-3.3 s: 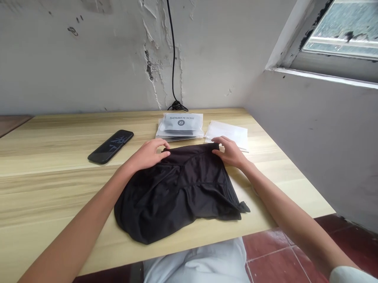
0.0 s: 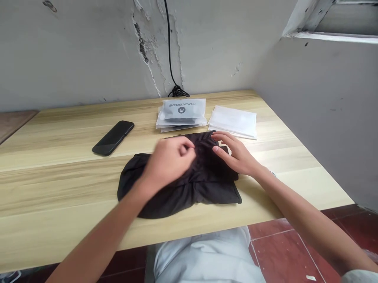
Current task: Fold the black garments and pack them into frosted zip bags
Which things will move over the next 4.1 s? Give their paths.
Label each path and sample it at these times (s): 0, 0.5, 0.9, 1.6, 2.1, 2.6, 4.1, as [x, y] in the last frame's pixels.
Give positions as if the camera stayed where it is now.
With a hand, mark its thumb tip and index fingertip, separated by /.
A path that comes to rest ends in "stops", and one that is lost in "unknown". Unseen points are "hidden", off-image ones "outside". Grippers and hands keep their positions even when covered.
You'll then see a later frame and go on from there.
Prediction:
black fabric garment: [200, 161] [203, 160] [192, 167] [192, 162] [196, 159] [199, 161] [199, 169]
frosted zip bag: [233, 122] [233, 122] [233, 122] [233, 122] [232, 120] [238, 129] [207, 138]
left hand: [191, 154]/[191, 155] [192, 171]/[191, 154] [177, 169]/[163, 181] [205, 186]/[203, 171] [193, 160]/[189, 151] [199, 156]/[188, 151] [197, 164]/[199, 162]
right hand: [214, 149]/[208, 139] [215, 149]/[208, 143] [215, 148]/[211, 144] [215, 148]/[212, 147] [231, 135]/[231, 127] [228, 138]/[229, 141] [210, 150]/[213, 154]

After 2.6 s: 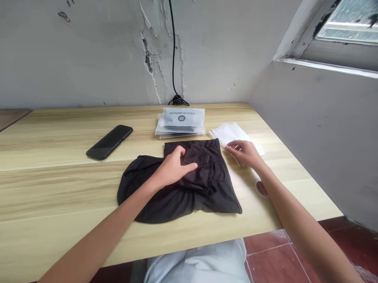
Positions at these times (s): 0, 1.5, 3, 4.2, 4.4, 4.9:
black fabric garment: [198, 169] [197, 177] [175, 161] [195, 170] [193, 166] [186, 189]
frosted zip bag: [235, 139] [206, 146] [181, 135] [195, 168] [194, 163] [186, 188]
left hand: [197, 163]/[187, 158] [196, 172]/[197, 169] [177, 157]/[175, 146] [195, 179]/[200, 160] [180, 161]/[186, 150] [173, 151]/[178, 157]
right hand: [226, 147]/[227, 150] [210, 158]/[212, 162] [204, 158]/[204, 158] [197, 169]/[196, 163] [200, 163]/[198, 159] [205, 167]/[193, 169]

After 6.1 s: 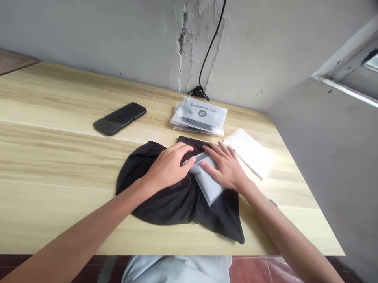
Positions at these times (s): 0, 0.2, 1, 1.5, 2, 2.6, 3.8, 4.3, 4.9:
black fabric garment: [180, 195] [180, 195] [180, 195] [180, 195] [180, 195] [192, 188] [195, 191] [187, 183] [212, 186]
frosted zip bag: [210, 177] [211, 180] [217, 178] [205, 103] [202, 107] [205, 109] stops
left hand: [197, 162]/[198, 157] [211, 180]/[210, 156] [216, 164]/[207, 160] [206, 108]/[205, 113] [214, 115]/[213, 128] [187, 143]/[185, 141] [163, 179]/[166, 180] [172, 181]/[175, 161] [210, 183]/[207, 181]
right hand: [202, 162]/[205, 145] [201, 165]/[204, 147] [228, 147]/[225, 138] [246, 138]/[243, 136] [229, 149]/[227, 144] [229, 153]/[231, 152] [246, 197]/[245, 193] [213, 190]/[211, 168] [233, 179]/[230, 165]

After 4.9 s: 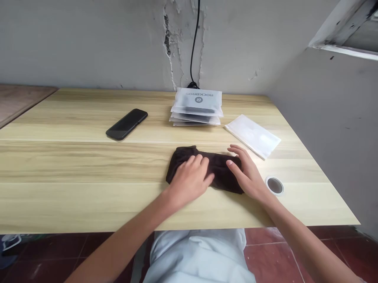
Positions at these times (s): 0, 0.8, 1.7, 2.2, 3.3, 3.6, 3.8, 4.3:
black fabric garment: [207, 169] [211, 169] [201, 167] [205, 175] [213, 175] [206, 186] [199, 175] [205, 163]
frosted zip bag: [253, 136] [253, 136] [253, 136] [240, 143] [226, 144] [226, 146] [221, 138] [219, 123]
left hand: [207, 168]/[205, 167] [181, 163]/[171, 171] [211, 181]/[213, 161] [200, 164]/[195, 162] [211, 161]/[218, 160] [218, 159]/[216, 161] [210, 145]/[210, 144] [203, 138]/[209, 135]
right hand: [228, 161]/[226, 150] [229, 164]/[225, 154] [239, 145]/[237, 137] [229, 150]/[228, 150] [229, 148]/[227, 147] [221, 160]/[214, 163] [216, 162]/[208, 164] [246, 135]/[248, 124]

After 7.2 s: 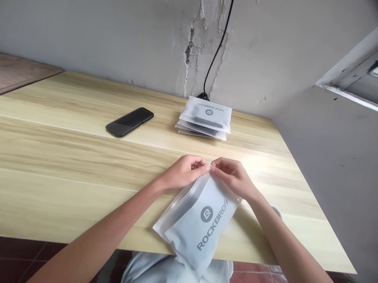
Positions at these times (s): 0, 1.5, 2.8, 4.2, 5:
frosted zip bag: [200, 219] [206, 175] [199, 148] stops
left hand: [214, 169]/[209, 176] [215, 185]/[213, 162] [192, 149]/[193, 146] [165, 137]/[166, 138] [166, 137]/[168, 138]
right hand: [210, 168]/[210, 171] [210, 173]/[208, 155] [229, 160]/[227, 154] [243, 154]/[239, 151] [245, 154]/[243, 152]

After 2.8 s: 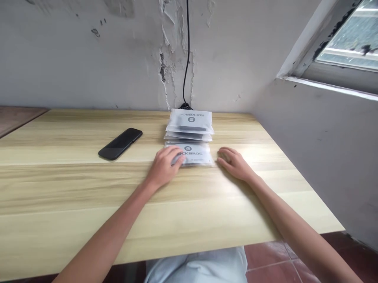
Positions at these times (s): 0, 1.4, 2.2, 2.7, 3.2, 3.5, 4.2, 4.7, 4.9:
left hand: [182, 156]/[184, 154] [157, 151]/[159, 151] [158, 151]/[160, 151] [159, 152]/[161, 151] [157, 152]/[159, 152] [159, 151]/[160, 153] [163, 153]/[166, 155] stops
right hand: [218, 159]/[216, 153] [231, 150]/[228, 148] [233, 150]/[230, 148] [234, 150]/[231, 148] [232, 151]/[229, 149] stops

